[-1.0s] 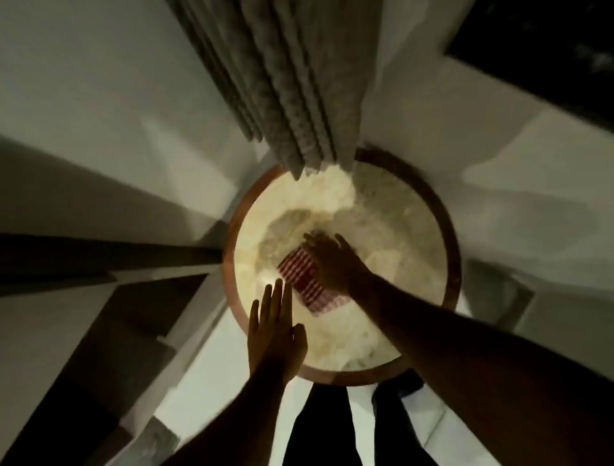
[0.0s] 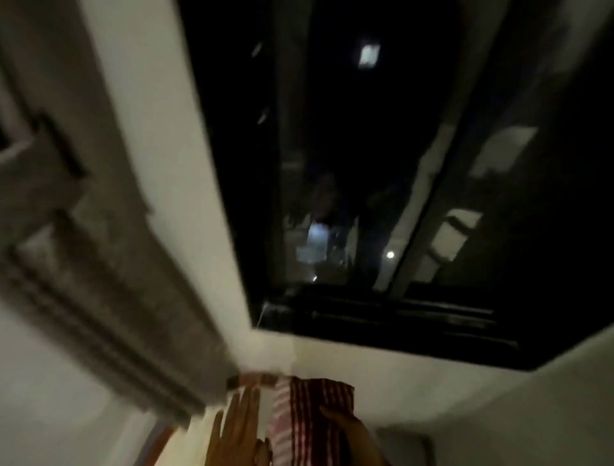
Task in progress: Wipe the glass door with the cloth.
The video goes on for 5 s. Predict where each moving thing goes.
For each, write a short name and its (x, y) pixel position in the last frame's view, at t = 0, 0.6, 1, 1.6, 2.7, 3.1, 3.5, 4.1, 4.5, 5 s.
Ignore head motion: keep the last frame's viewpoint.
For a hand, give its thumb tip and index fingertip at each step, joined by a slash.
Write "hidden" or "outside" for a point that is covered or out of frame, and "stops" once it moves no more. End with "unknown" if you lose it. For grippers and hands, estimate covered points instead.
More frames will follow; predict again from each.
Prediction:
red and white checked cloth: hidden outside (611, 27) hidden hidden (607, 30) outside hidden outside outside

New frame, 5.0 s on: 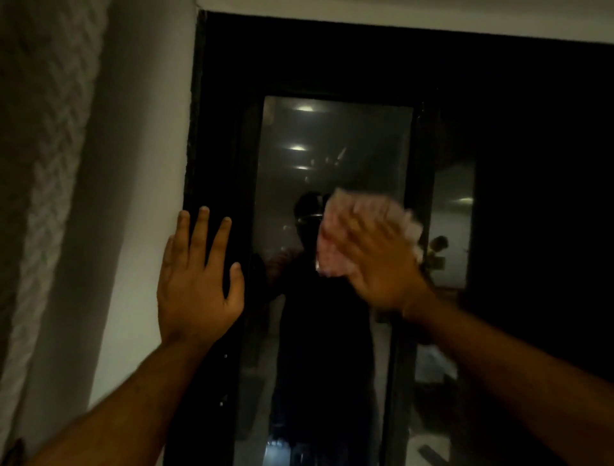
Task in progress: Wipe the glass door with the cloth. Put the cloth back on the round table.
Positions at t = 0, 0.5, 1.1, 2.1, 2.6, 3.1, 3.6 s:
red and white checked cloth: (365, 231) (294, 324) (296, 119) (271, 448) (315, 180) (278, 357) outside
left hand: (232, 259)/(215, 212) (227, 264)/(214, 212) (224, 266)/(215, 212) (224, 267)/(216, 217) (223, 269)/(217, 218) outside/(202, 399) unknown
right hand: (344, 263)/(334, 222) (293, 350)/(262, 326) (277, 156)/(266, 115) (271, 459)/(240, 426) (287, 209)/(286, 171) (261, 350)/(250, 330) outside

